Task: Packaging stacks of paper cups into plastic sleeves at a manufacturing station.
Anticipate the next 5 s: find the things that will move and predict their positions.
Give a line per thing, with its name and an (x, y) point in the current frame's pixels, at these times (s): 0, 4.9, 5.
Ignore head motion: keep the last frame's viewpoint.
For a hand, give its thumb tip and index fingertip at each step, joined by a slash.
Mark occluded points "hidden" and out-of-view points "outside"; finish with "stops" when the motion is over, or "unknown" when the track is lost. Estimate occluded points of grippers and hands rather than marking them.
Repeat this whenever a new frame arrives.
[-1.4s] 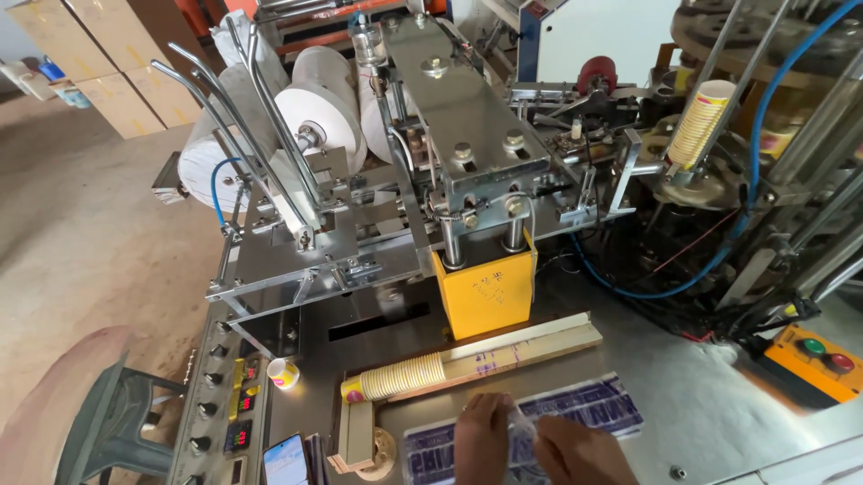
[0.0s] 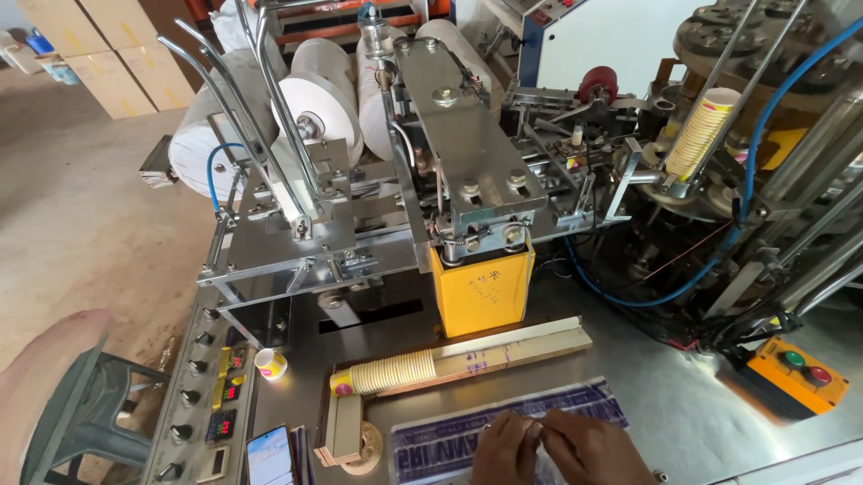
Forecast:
stack of yellow paper cups: (701, 135) (511, 418) (510, 404)
clear plastic sleeve with blue print: (529, 439) (498, 429) (498, 429)
left hand: (534, 429)/(534, 425) (460, 404)/(479, 409) (452, 403)/(468, 410)
right hand: (550, 433)/(551, 432) (529, 368)/(512, 375) (537, 368)/(518, 371)

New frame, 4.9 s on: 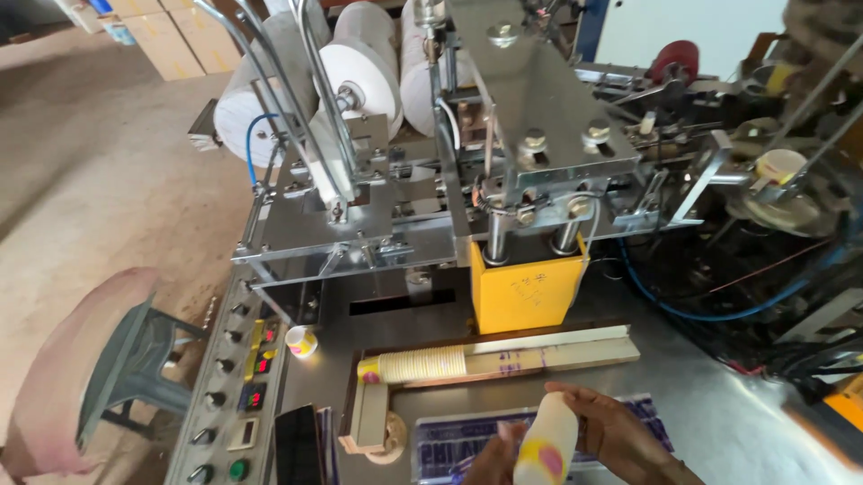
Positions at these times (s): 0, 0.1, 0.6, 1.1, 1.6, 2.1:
stack of yellow paper cups: (547, 442) (546, 422) (507, 356) (494, 362) (501, 355) (559, 345)
left hand: (492, 419)/(511, 423) (484, 417)/(499, 423) (369, 455)/(337, 438) (441, 405)/(439, 393) (513, 357)/(506, 338) (499, 414)/(484, 410)
right hand: (572, 389)/(550, 393) (578, 387)/(555, 386) (551, 344)/(549, 330) (539, 351)/(535, 342) (523, 370)/(519, 344) (551, 386)/(550, 382)

